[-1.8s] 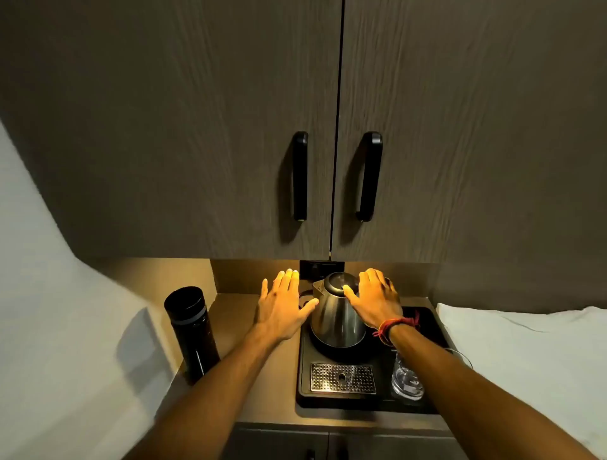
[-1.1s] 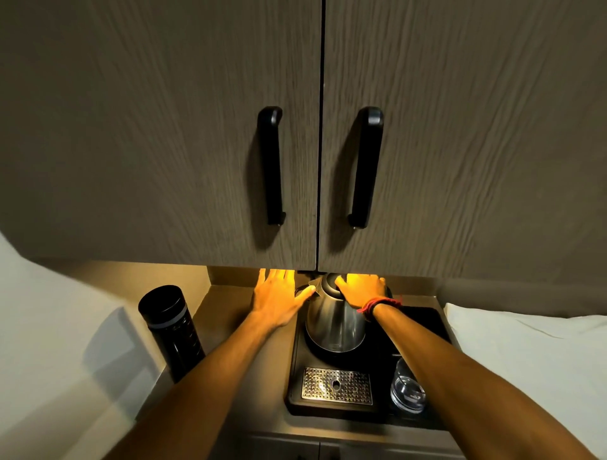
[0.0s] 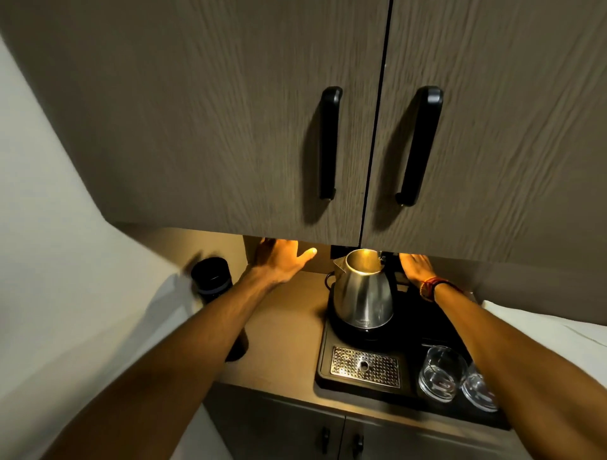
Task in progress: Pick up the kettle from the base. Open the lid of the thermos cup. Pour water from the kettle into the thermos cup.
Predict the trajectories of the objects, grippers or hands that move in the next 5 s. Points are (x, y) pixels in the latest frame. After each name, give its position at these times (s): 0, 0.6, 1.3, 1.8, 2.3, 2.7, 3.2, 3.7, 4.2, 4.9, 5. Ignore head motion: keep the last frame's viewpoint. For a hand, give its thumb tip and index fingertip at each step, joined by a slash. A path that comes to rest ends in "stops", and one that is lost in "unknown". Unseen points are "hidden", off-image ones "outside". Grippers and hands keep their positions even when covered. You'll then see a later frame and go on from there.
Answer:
stainless steel electric kettle: (363, 292) (291, 301) (280, 309) stops
black thermos cup: (221, 305) (221, 305) (221, 305) (221, 305) (221, 305) (221, 305) (219, 317) (229, 320) (227, 319) stops
round black thermos lid: (211, 272) (211, 272) (204, 267) (270, 319) (279, 365) (274, 366) stops
left hand: (314, 248)/(294, 253) (258, 260)/(236, 232) (231, 280)/(208, 255) (286, 332)/(269, 303) (290, 376)/(274, 344) (239, 284)/(199, 268) (237, 304)/(207, 289) (256, 305)/(235, 282) (261, 309)/(241, 280) (255, 308)/(238, 277) (255, 308)/(239, 277)
right hand: (402, 253)/(398, 256) (324, 265)/(326, 245) (298, 263)/(308, 252) (299, 262)/(309, 246) stops

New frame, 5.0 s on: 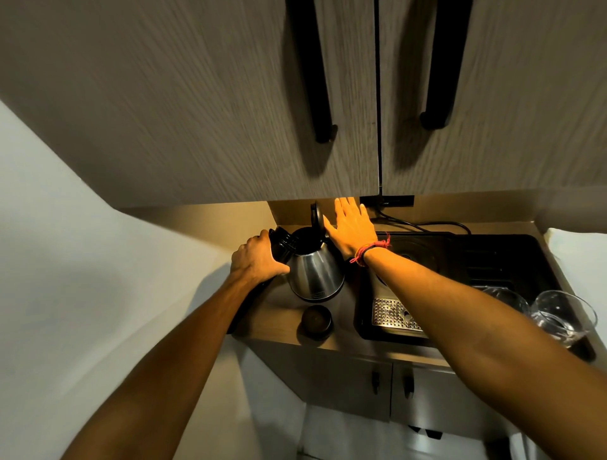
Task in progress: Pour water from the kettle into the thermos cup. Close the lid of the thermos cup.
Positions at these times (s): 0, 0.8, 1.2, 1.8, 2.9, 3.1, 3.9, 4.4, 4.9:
black thermos cup: (258, 283) (257, 283) (257, 284) (271, 276) (257, 277) stops
round black thermos lid: (317, 321) (317, 321) (317, 321) (317, 321) (317, 321) (317, 321) (309, 320) (267, 235) (235, 237)
left hand: (287, 270)/(266, 241) (285, 271)/(266, 241) (286, 270)/(265, 241) (289, 263)/(263, 243) (314, 272)/(289, 231) (317, 275)/(292, 233) (288, 326)/(272, 303) (258, 292)/(229, 274) (256, 284)/(232, 263)
right hand: (324, 217)/(340, 199) (324, 217)/(340, 199) (324, 217)/(341, 199) (327, 219)/(337, 203) (306, 245)/(307, 224) (307, 247)/(307, 226) (303, 334)/(296, 301) (252, 249)/(257, 223) (224, 259)/(221, 229)

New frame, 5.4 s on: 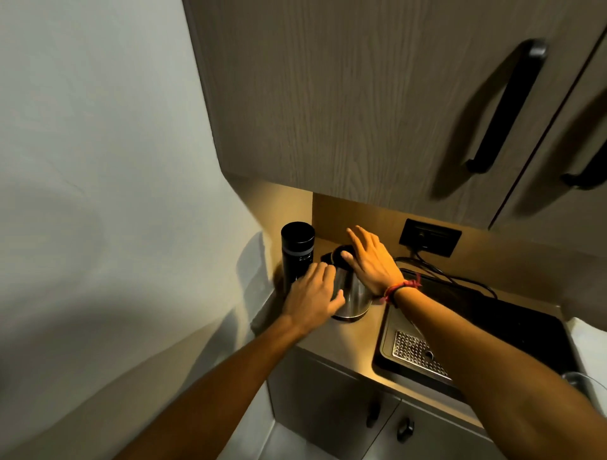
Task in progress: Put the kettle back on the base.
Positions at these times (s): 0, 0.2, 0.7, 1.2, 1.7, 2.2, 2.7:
stainless steel electric kettle: (350, 287) (355, 289) (352, 286) (403, 263) (455, 290) (459, 301) (459, 301)
left hand: (342, 292)/(332, 279) (359, 283)/(348, 246) (365, 284)/(345, 242) (424, 266)/(398, 227) (481, 297)/(456, 245) (477, 298)/(451, 260) (478, 295)/(454, 259)
right hand: (344, 251)/(352, 229) (371, 265)/(374, 251) (387, 260)/(384, 248) (459, 259)/(465, 247) (506, 282)/(501, 268) (506, 288)/(512, 267) (485, 313)/(499, 288)

